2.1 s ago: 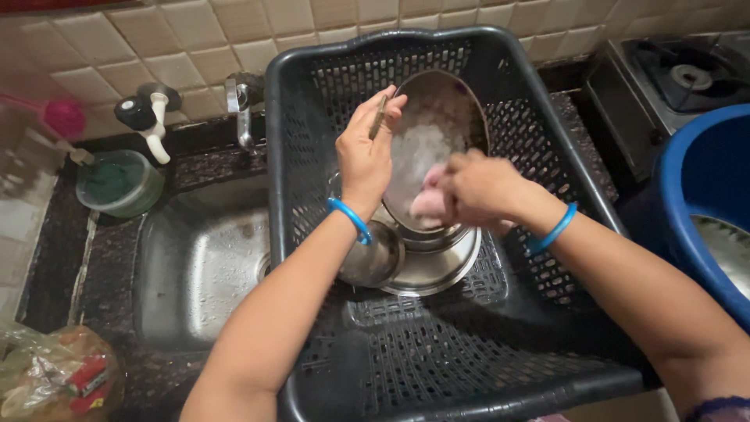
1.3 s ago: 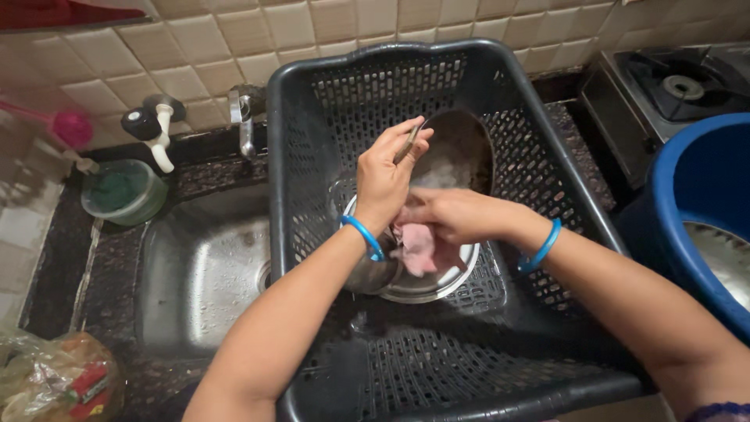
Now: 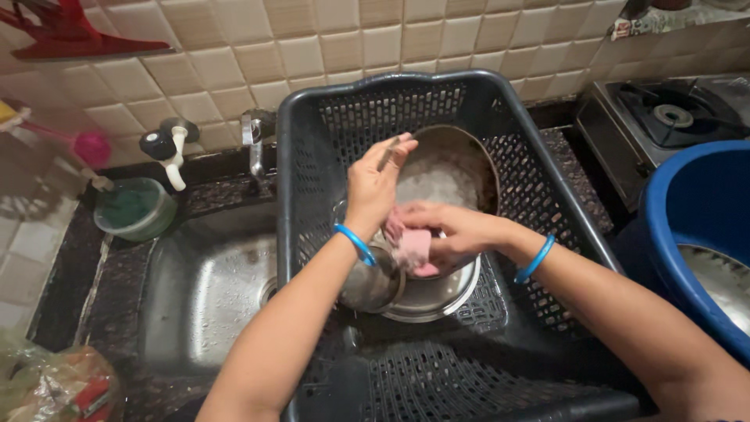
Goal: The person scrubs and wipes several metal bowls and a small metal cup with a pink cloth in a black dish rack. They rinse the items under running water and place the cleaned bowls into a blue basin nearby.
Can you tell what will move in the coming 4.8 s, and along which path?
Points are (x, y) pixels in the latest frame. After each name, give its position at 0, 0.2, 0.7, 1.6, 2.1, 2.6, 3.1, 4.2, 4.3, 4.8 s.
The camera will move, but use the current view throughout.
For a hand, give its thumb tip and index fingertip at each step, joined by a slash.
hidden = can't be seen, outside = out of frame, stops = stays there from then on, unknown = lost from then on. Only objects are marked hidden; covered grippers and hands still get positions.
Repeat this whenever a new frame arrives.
metal pan with loop handles: (441, 190) (428, 185) (436, 190) (424, 188) (426, 206) (434, 188) (412, 142) (424, 182) (419, 161) (432, 139)
pink cloth: (410, 244) (442, 237) (401, 241) (462, 149) (435, 148) (487, 161) (453, 183) (403, 229) (422, 214) (511, 119)
left hand: (402, 147)/(408, 141) (390, 138)/(396, 132) (398, 144)/(407, 140) (386, 135)/(394, 133) (406, 146)/(409, 142) (409, 151)/(413, 144) (367, 133)/(361, 109) (376, 134)/(379, 122) (358, 123)/(357, 108) (363, 155)/(358, 136)
right hand: (421, 249)/(392, 223) (460, 245)/(437, 227) (407, 262)/(392, 219) (438, 183)/(446, 149) (442, 186)/(431, 148) (479, 153)/(489, 137) (445, 164)/(436, 181) (403, 265)/(389, 218) (432, 231)/(414, 204) (523, 110)/(489, 106)

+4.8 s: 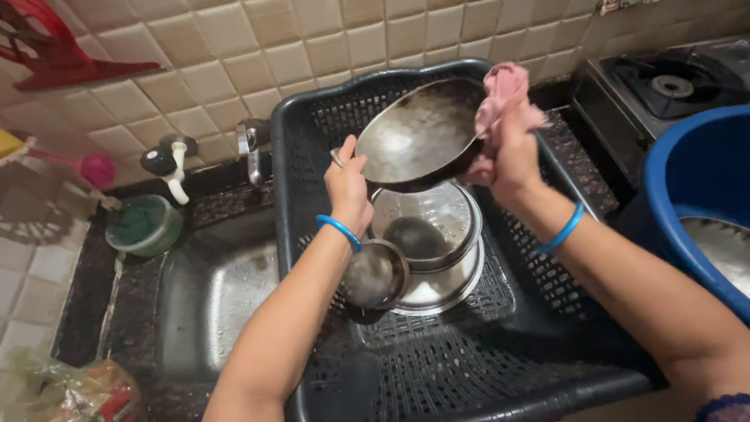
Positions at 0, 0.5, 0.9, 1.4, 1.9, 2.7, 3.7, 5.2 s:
metal pan with loop handles: (422, 135) (431, 109) (403, 117) (402, 119) (516, 117) outside (739, 246) (739, 246)
pink cloth: (502, 108) (436, 204) (499, 112) (485, 107) (585, 167) (730, 322) (675, 208) (442, 235)
small steel cup: (374, 274) (374, 274) (374, 274) (374, 274) (374, 274) (374, 274) (374, 274) (379, 289)
left hand: (360, 155)/(354, 136) (360, 145)/(353, 119) (337, 135)/(327, 102) (337, 129)/(336, 111) (435, 101)/(439, 74) (735, 219)/(741, 209) (594, 154)/(604, 135) (379, 251)/(379, 246)
right hand: (512, 98)/(479, 97) (480, 121)/(428, 129) (487, 96)/(485, 105) (464, 125)/(483, 87) (619, 178)/(584, 154) (749, 331)/outside (708, 216)/(648, 195) (457, 243)/(450, 235)

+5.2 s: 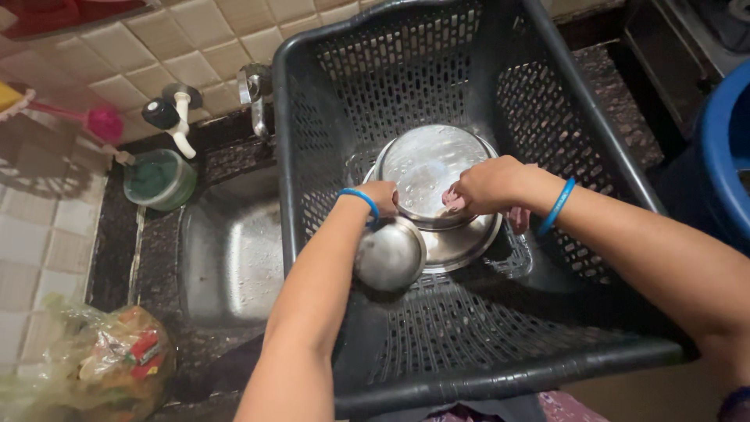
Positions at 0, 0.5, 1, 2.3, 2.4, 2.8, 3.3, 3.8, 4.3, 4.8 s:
pink cloth: (457, 202) (502, 206) (469, 197) (471, 185) (473, 184) (481, 186) (493, 126) (471, 133) (417, 145) (492, 160)
small steel cup: (390, 253) (411, 214) (404, 175) (402, 168) (404, 165) (411, 173) (409, 148) (401, 150) (411, 151) (459, 135)
left hand: (391, 214)/(392, 209) (397, 178)/(402, 175) (396, 134)/(402, 112) (235, 102)/(220, 97) (242, 98)/(221, 67) (408, 116)/(409, 127) (401, 102)/(408, 130) (396, 97)/(405, 130) (394, 93)/(421, 122) (442, 123)/(440, 131)
right hand: (472, 210)/(466, 201) (466, 190)/(474, 176) (447, 161)/(436, 167) (448, 145)/(440, 157) (451, 144)/(445, 157) (456, 141)/(444, 154) (508, 71)/(486, 84) (498, 114)/(490, 90) (436, 172)/(420, 161) (469, 88)/(460, 81)

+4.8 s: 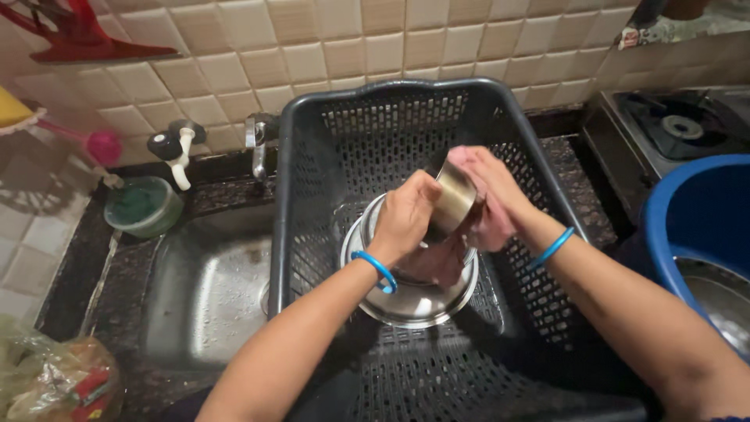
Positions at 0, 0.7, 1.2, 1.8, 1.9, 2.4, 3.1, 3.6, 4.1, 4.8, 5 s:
pink cloth: (478, 223) (472, 183) (428, 170) (437, 156) (463, 192) (470, 200) (441, 177) (470, 196) (475, 207) (507, 186) (484, 190)
small steel cup: (451, 199) (430, 171) (417, 193) (424, 191) (443, 184) (421, 159) (400, 184) (449, 185) (411, 170) (438, 203) (427, 186)
left hand: (436, 187)/(433, 193) (458, 224)/(441, 200) (424, 179)/(429, 173) (430, 188)/(435, 174) (438, 207)/(440, 183) (438, 196)/(416, 166) (366, 156)/(405, 153) (448, 194)/(439, 195) (451, 201)/(432, 185) (404, 170)/(409, 170) (406, 199)/(404, 159)
right hand: (459, 158)/(452, 151) (449, 191)/(452, 138) (423, 217)/(431, 155) (428, 189)/(434, 152) (466, 155)/(467, 111) (448, 199)/(437, 192) (436, 198)/(435, 166) (466, 146)/(454, 133) (463, 178)/(455, 175) (473, 155)/(453, 170) (461, 191)/(453, 180)

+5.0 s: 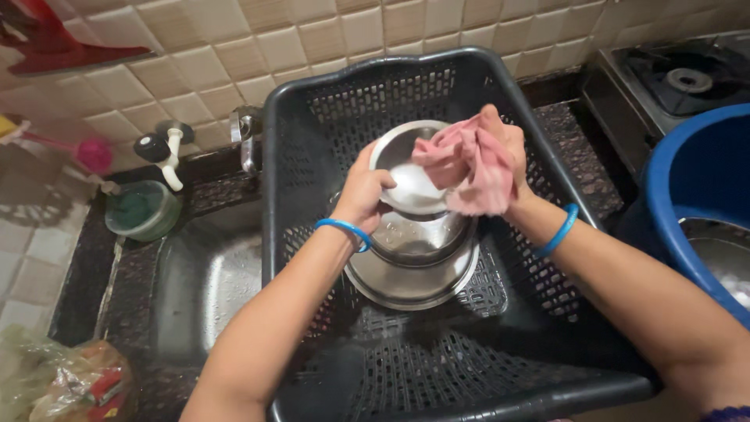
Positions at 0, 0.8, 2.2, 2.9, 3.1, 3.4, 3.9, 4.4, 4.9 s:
pink cloth: (471, 166) (451, 223) (421, 244) (410, 246) (411, 250) (407, 255) (407, 263) (409, 245) (390, 253)
small steel cup: (415, 166) (426, 198) (422, 199) (421, 184) (407, 208) (421, 190) (415, 201) (420, 189) (419, 182)
left hand: (393, 181)/(390, 140) (411, 178)/(432, 163) (401, 186)/(430, 168) (391, 176)/(416, 144) (388, 198)/(417, 178) (393, 177)/(418, 149) (392, 187)/(417, 165) (393, 177)/(415, 146) (390, 174)/(409, 141)
right hand: (447, 168)/(440, 158) (450, 212)/(427, 197) (417, 233)/(401, 217) (407, 233)/(396, 222) (414, 252)/(399, 238) (405, 240)/(397, 232) (405, 249)/(391, 237) (403, 239)/(388, 225) (398, 246)/(385, 212)

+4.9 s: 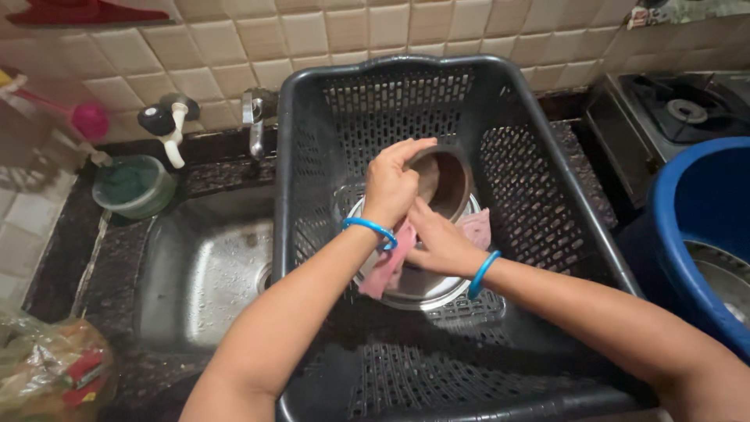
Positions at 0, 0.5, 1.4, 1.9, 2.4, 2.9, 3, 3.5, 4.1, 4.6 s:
pink cloth: (398, 252) (425, 255) (437, 247) (429, 251) (415, 248) (409, 251) (392, 259) (400, 240) (425, 234) (424, 216)
small steel cup: (435, 184) (442, 186) (440, 174) (441, 180) (440, 182) (434, 188) (437, 195) (431, 188) (409, 164) (399, 160)
left hand: (406, 173)/(429, 143) (430, 168)/(437, 149) (431, 156)/(431, 139) (433, 158)/(434, 144) (434, 161)/(435, 145) (415, 174)/(434, 151) (433, 178)/(441, 160) (424, 168)/(427, 150) (395, 147)/(398, 130) (385, 143)/(384, 127)
right hand: (408, 246)/(397, 211) (424, 233)/(407, 222) (431, 215)/(427, 199) (426, 226)/(422, 215) (419, 243)/(402, 218) (413, 244)/(407, 225) (412, 255)/(400, 227) (398, 253)/(391, 224) (449, 217)/(441, 191) (452, 231)/(446, 231)

